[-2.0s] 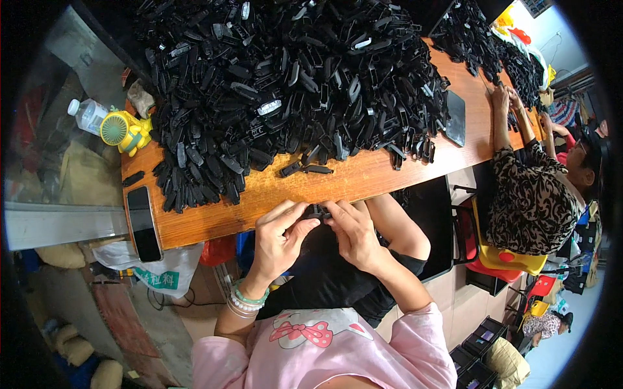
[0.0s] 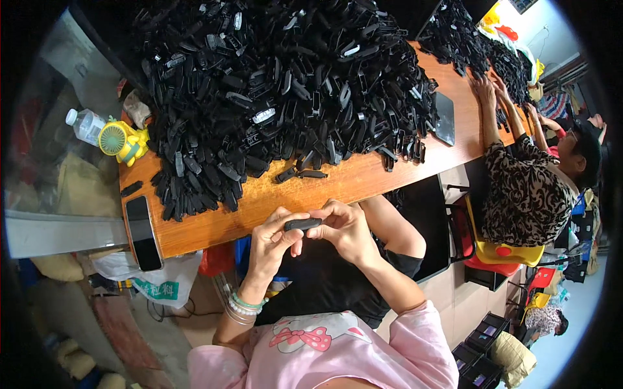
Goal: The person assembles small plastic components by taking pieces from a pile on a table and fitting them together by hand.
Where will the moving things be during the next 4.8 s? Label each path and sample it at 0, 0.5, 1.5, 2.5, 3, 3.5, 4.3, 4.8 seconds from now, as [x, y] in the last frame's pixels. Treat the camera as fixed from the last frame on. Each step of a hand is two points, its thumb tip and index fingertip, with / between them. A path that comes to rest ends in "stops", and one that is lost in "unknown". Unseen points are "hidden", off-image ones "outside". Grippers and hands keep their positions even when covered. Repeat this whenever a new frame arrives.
black plastic cover: [285, 175] [282, 184] [308, 216] hidden hidden hidden hidden hidden
black plastic frame: [312, 174] [310, 186] [315, 217] hidden hidden hidden hidden hidden
black plastic cover: hidden hidden hidden [277, 175] [307, 190] [316, 195] [316, 203] [326, 224]
black plastic frame: hidden hidden hidden [327, 163] [343, 164] [329, 197] [321, 204] [329, 226]
left hand: [298, 228]/[305, 217] [285, 185]/[276, 180] [309, 225]/[304, 211] [275, 182]/[268, 176] [312, 198]/[310, 189] [316, 204]/[314, 194] [321, 206]/[320, 193] [322, 230]/[328, 215]
right hand: [309, 230]/[308, 213] [303, 191]/[313, 178] [323, 228]/[313, 202] [319, 164]/[326, 156] [341, 171]/[345, 155] [332, 197]/[325, 186] [321, 217]/[323, 191] [330, 238]/[332, 222]

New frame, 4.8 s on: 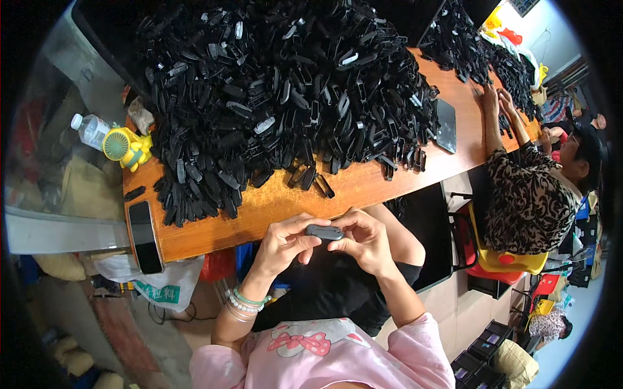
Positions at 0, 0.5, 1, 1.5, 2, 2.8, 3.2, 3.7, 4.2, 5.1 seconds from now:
black plastic cover: [308, 178] [308, 176] [303, 178] [307, 215] [304, 222] hidden hidden hidden hidden hidden
black plastic frame: [324, 186] [324, 186] [342, 189] [326, 215] [312, 222] hidden hidden hidden hidden hidden
black plastic frame: [297, 176] [297, 176] [297, 176] [297, 176] [297, 176] [297, 176] [303, 183] [310, 192] stops
black plastic cover: hidden hidden hidden hidden hidden hidden hidden [261, 190] [251, 206] [261, 211]
left hand: [319, 238]/[326, 223] [304, 198]/[308, 185] [304, 185]/[296, 180] [311, 227]/[313, 207] [305, 231]/[300, 221] [278, 205]/[271, 195] [273, 191]/[271, 187] [267, 195]/[259, 201] [255, 206]/[250, 214] [263, 212]/[263, 206]
right hand: [327, 246]/[330, 230] [323, 223]/[328, 211] [351, 190]/[346, 181] [326, 225]/[317, 206] [321, 236]/[314, 211] [304, 236]/[303, 220] [305, 191]/[311, 186] [307, 197]/[313, 193] [306, 198]/[314, 193] [305, 195]/[307, 178]

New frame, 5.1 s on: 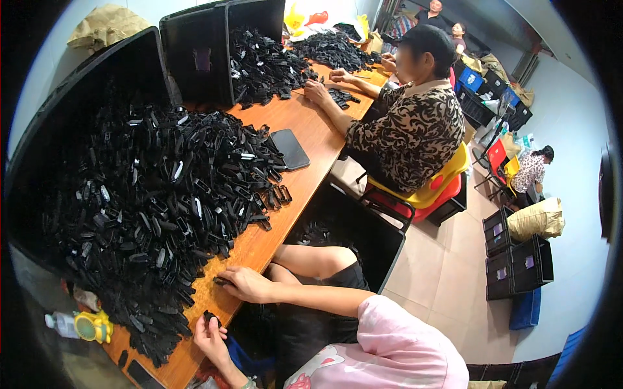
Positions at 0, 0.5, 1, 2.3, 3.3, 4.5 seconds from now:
black plastic frame: [221, 281] [218, 296] [219, 295] [223, 317] [242, 305] [233, 318]
black plastic cover: [209, 318] [208, 317] [209, 317] [214, 322] [240, 308] [229, 318]
left hand: [210, 318]/[208, 314] [212, 316]/[209, 312] [212, 317]/[209, 312] [218, 323]/[211, 316] [235, 316]/[224, 310] [201, 306]/[199, 307]
right hand: [226, 286]/[219, 274] [225, 302]/[214, 292] [226, 300]/[216, 291] [230, 321]/[216, 314] [252, 309]/[230, 298] [222, 282]/[224, 272]

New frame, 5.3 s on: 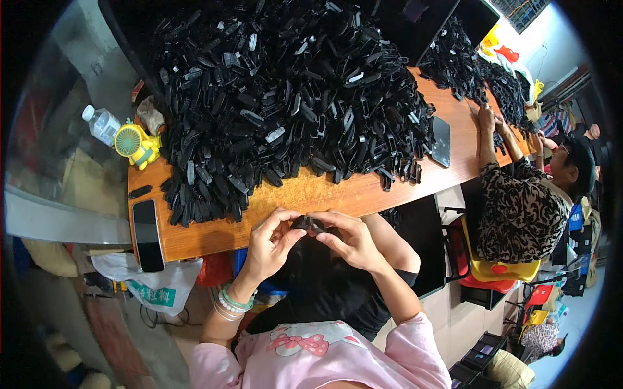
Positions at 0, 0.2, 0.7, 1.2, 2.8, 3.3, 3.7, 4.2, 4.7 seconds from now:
black plastic cover: [301, 223] [300, 226] [307, 229] [286, 229] hidden hidden hidden hidden hidden
black plastic frame: [315, 226] [311, 227] [310, 232] [288, 232] hidden hidden hidden hidden hidden
black plastic cover: hidden hidden hidden [278, 181] [302, 221] hidden hidden hidden hidden
left hand: [302, 230]/[297, 217] [302, 233]/[294, 223] [298, 235]/[294, 217] [271, 183]/[276, 170] [303, 230]/[300, 220] [305, 223]/[301, 211] [304, 232]/[305, 209] [287, 243]/[293, 235] [289, 225]/[290, 217]
right hand: [317, 237]/[311, 212] [314, 242]/[306, 218] [313, 239]/[311, 214] [296, 245]/[290, 223] [317, 233]/[310, 211] [313, 237]/[313, 212] [361, 199]/[374, 179] [361, 206]/[361, 203] [310, 183]/[305, 175]

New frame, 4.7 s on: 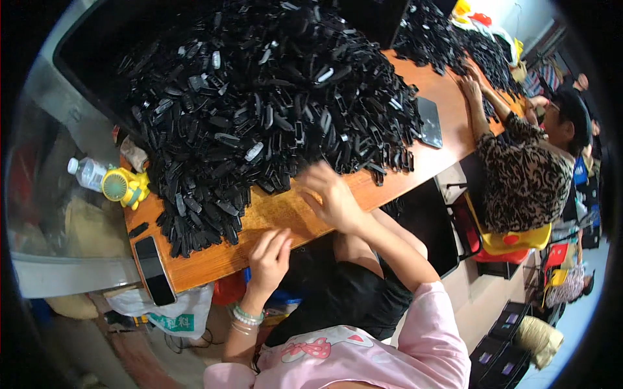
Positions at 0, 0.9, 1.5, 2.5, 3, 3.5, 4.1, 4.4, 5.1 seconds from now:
black plastic cover: hidden hidden hidden [298, 236] [280, 235] [297, 240] [307, 247] [308, 255] hidden
black plastic frame: hidden hidden [271, 154] [307, 223] [312, 231] [317, 239] [315, 247] [311, 257] hidden
black plastic frame: hidden hidden hidden hidden hidden [301, 206] [301, 206] [301, 206] [321, 217]
left hand: [286, 239]/[285, 230] [319, 231]/[327, 216] [310, 238]/[315, 228] [297, 237]/[292, 230] [291, 232]/[279, 235] [303, 246]/[295, 233] [313, 254]/[309, 245] [304, 259]/[306, 244] [276, 232]/[276, 219]
right hand: [298, 194]/[292, 187] [227, 144]/[231, 134] [269, 159]/[273, 146] [302, 226]/[302, 218] [515, 65]/[525, 70] [317, 248]/[311, 231] [316, 256]/[310, 237] [316, 259]/[316, 246] [311, 224]/[319, 207]

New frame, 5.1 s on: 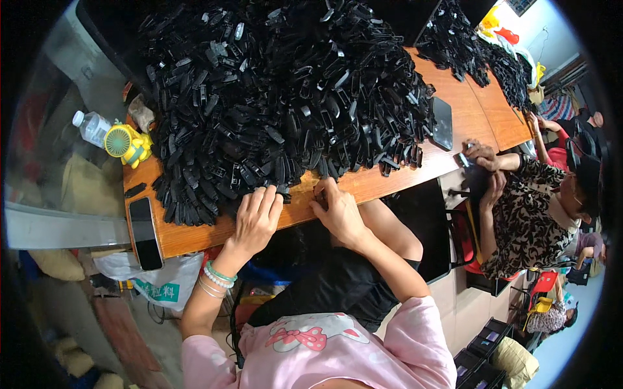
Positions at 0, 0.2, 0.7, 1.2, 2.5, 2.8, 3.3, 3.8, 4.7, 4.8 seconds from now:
black plastic frame: [322, 197] [325, 197] [319, 224] [319, 228] hidden hidden hidden hidden hidden hidden
black plastic cover: hidden hidden hidden hidden hidden hidden [299, 200] [297, 214] [309, 223] [309, 222]
black plastic frame: hidden hidden hidden hidden hidden [328, 183] [316, 191] [317, 212] [318, 223] [318, 223]
left hand: [274, 207]/[276, 194] [278, 204]/[279, 197] [306, 232]/[304, 217] [320, 233]/[313, 220] [280, 186]/[272, 175] [279, 200]/[273, 185] [303, 207]/[298, 200] [305, 228]/[300, 209] [310, 227]/[305, 215] [307, 226]/[305, 214]
right hand: [311, 205]/[321, 188] [322, 205]/[328, 187] [323, 231]/[313, 208] [325, 237]/[319, 216] [324, 182]/[329, 180] [316, 182]/[330, 172] [320, 205]/[319, 169] [319, 220]/[310, 206] [323, 231]/[319, 209] [325, 231]/[318, 210]

